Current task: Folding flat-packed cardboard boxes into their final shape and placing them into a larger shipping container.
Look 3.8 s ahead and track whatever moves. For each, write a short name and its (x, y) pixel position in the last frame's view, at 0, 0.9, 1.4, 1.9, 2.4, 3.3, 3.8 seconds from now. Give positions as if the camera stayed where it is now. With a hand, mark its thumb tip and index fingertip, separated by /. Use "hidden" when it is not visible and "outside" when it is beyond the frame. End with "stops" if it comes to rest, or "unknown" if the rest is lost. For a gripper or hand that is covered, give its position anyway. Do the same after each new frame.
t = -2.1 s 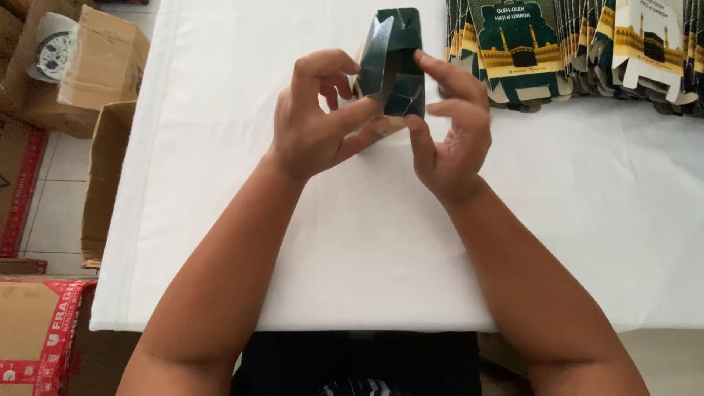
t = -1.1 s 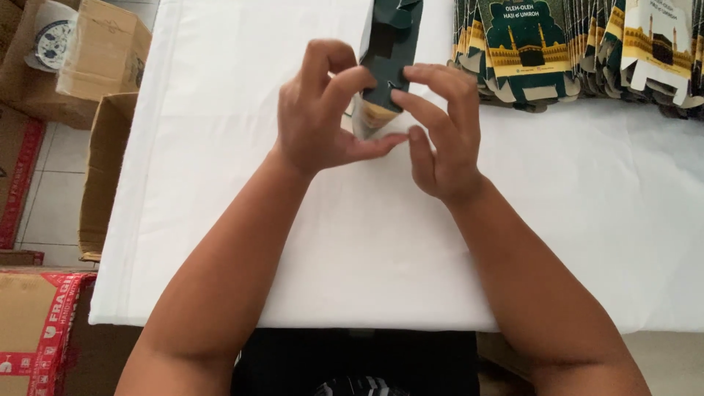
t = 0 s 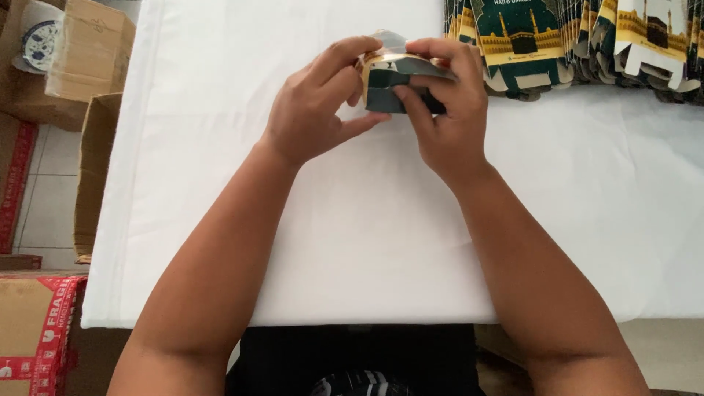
green and gold cardboard gift box: (405, 81) (403, 75) (392, 84) (388, 87) (369, 79) (383, 52) (386, 67)
left hand: (389, 105)/(346, 102) (379, 97)/(366, 81) (392, 105)/(396, 74) (395, 100)/(393, 98) (381, 96)/(375, 98) (347, 60)/(297, 2) (391, 160)/(363, 38)
right hand: (402, 82)/(405, 89) (423, 88)/(409, 56) (416, 83)/(420, 81) (403, 95)/(407, 71) (390, 98)/(401, 76) (405, 94)/(473, 32) (389, 138)/(407, 73)

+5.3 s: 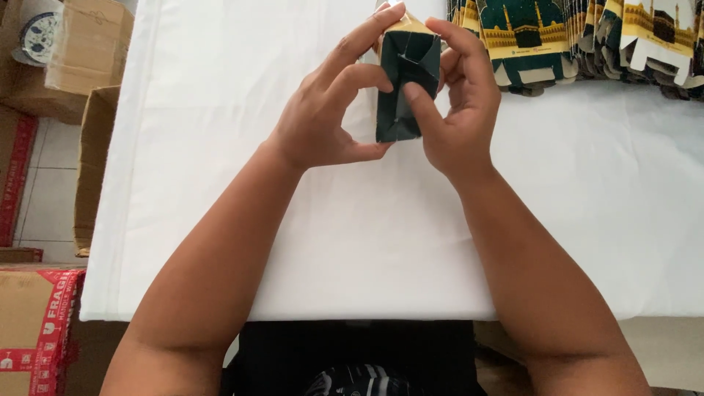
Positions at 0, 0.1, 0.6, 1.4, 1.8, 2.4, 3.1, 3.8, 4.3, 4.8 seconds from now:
green and gold cardboard gift box: (405, 79) (407, 84) (393, 53) (397, 89) (397, 88) outside (397, 59) (406, 106) (395, 74) (386, 79)
left hand: (404, 126)/(387, 91) (406, 128)/(392, 96) (391, 117)/(364, 31) (393, 115)/(377, 69) (394, 113)/(379, 68) (314, 20)/outside (407, 110)/(359, 2) (415, 125)/(408, 51) (409, 129)/(364, 15) (361, 78)/(368, 53)
right hand: (414, 84)/(432, 31) (423, 80)/(434, 37) (394, 96)/(440, 25) (399, 119)/(425, 67) (399, 116)/(425, 67) (432, 68)/(504, 3) (430, 74)/(441, 24) (455, 94)/(429, 113) (436, 81)/(438, 68) (414, 86)/(417, 51)

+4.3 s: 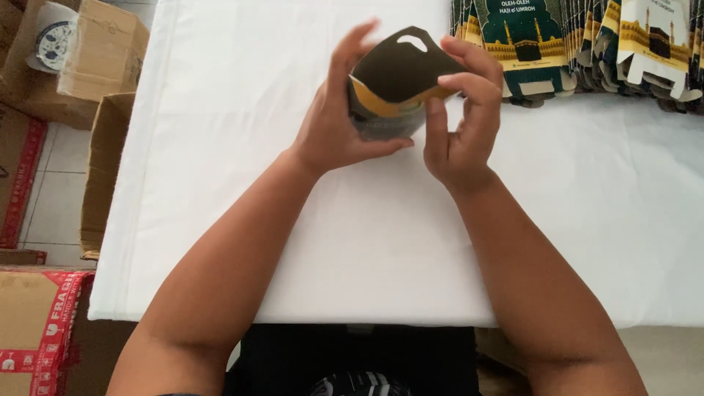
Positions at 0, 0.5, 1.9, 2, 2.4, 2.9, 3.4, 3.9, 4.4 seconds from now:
green and gold cardboard gift box: (400, 86) (392, 91) (391, 99) (390, 96) (383, 101) (390, 98) (384, 95) (75, 92) (73, 153)
left hand: (413, 138)/(372, 31) (368, 89)/(375, 66) (365, 88)/(366, 72) (362, 87)/(361, 91) (373, 89)/(380, 87) (372, 86)/(379, 80) (372, 126)/(324, 44) (79, 126)/(43, 111) (8, 136)/outside
right hand: (439, 94)/(441, 81) (418, 97)/(421, 65) (417, 99)/(439, 82) (413, 100)/(437, 86) (375, 105)/(388, 60) (411, 101)/(436, 79) (399, 112)/(433, 81) (345, 157)/(359, 80) (350, 162)/(353, 92)

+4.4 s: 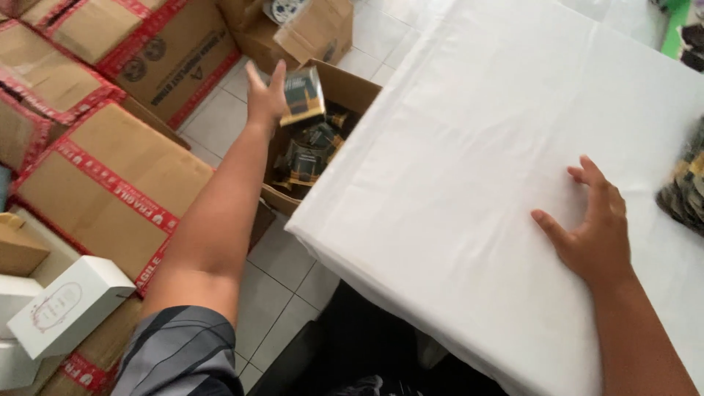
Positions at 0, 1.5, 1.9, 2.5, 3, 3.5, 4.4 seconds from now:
green and gold cardboard gift box: hidden outside (626, 144) (674, 183) (669, 178) (690, 177) (666, 189)
left hand: (284, 65)/(253, 66) (568, 101)/(590, 128) (580, 143)/(592, 114) (644, 210)/(665, 135) (650, 236)/(680, 129) (647, 226)/(672, 123) (652, 167)/(658, 153)
right hand: (537, 214)/(583, 160) outside outside outside outside (682, 206)/outside (689, 226)/outside

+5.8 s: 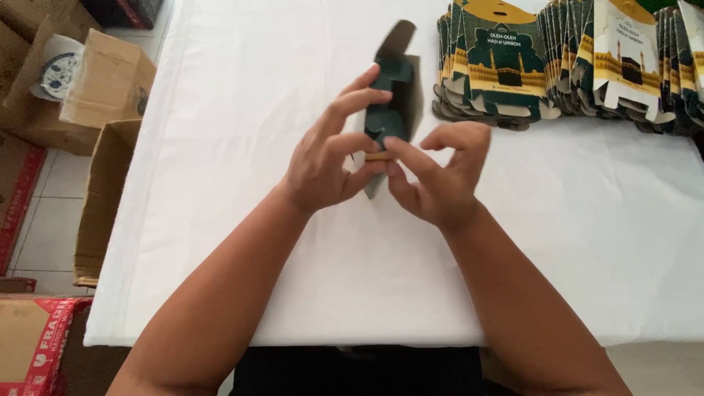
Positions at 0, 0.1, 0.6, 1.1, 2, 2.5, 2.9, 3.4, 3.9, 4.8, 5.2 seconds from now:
green and gold cardboard gift box: (391, 110) (391, 108) (387, 100) (402, 98) (389, 100) (392, 96) (400, 116) (397, 124) (398, 126) (379, 120) (375, 119)
left hand: (383, 166)/(375, 146) (383, 165)/(370, 143) (346, 112)/(341, 55) (388, 165)/(389, 134) (380, 154)/(376, 140) (366, 127)/(361, 104) (371, 133)/(374, 116) (383, 148)/(371, 129) (378, 152)/(355, 142) (386, 140)/(387, 116) (383, 138)/(386, 133)
right hand: (398, 157)/(393, 140) (405, 158)/(398, 135) (415, 143)/(433, 118) (403, 152)/(400, 134) (386, 159)/(387, 142) (416, 165)/(439, 121) (428, 123)/(423, 108) (388, 128)/(397, 135) (386, 132)/(403, 146) (402, 126)/(405, 119) (394, 129)/(401, 132)

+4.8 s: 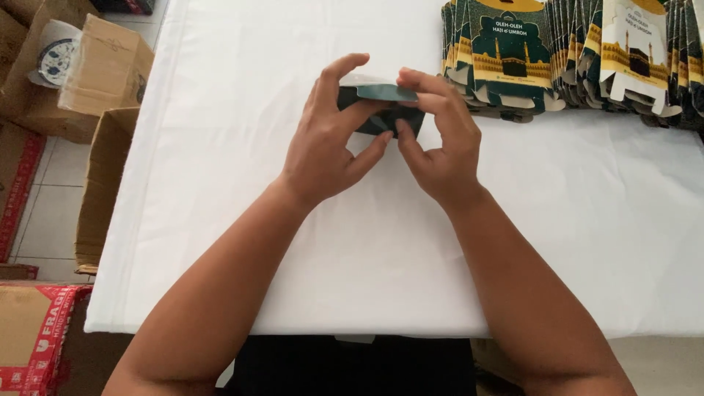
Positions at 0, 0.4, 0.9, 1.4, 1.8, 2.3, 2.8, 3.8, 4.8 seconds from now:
green and gold cardboard gift box: (381, 109) (377, 108) (371, 107) (373, 89) (381, 89) (380, 96) (403, 135) (389, 107) (383, 125)
left hand: (387, 130)/(388, 106) (384, 128)/(388, 123) (383, 125)/(386, 129) (370, 116)/(359, 74) (356, 101)/(349, 70) (388, 161)/(370, 95) (392, 182)/(392, 148) (398, 158)/(379, 115) (376, 157)/(362, 105)
right hand: (404, 115)/(406, 109) (395, 118)/(402, 122) (399, 118)/(402, 121) (396, 116)/(407, 91) (408, 108)/(423, 85) (409, 140)/(400, 105) (426, 120)/(436, 99) (389, 137)/(421, 66) (393, 147)/(407, 107)

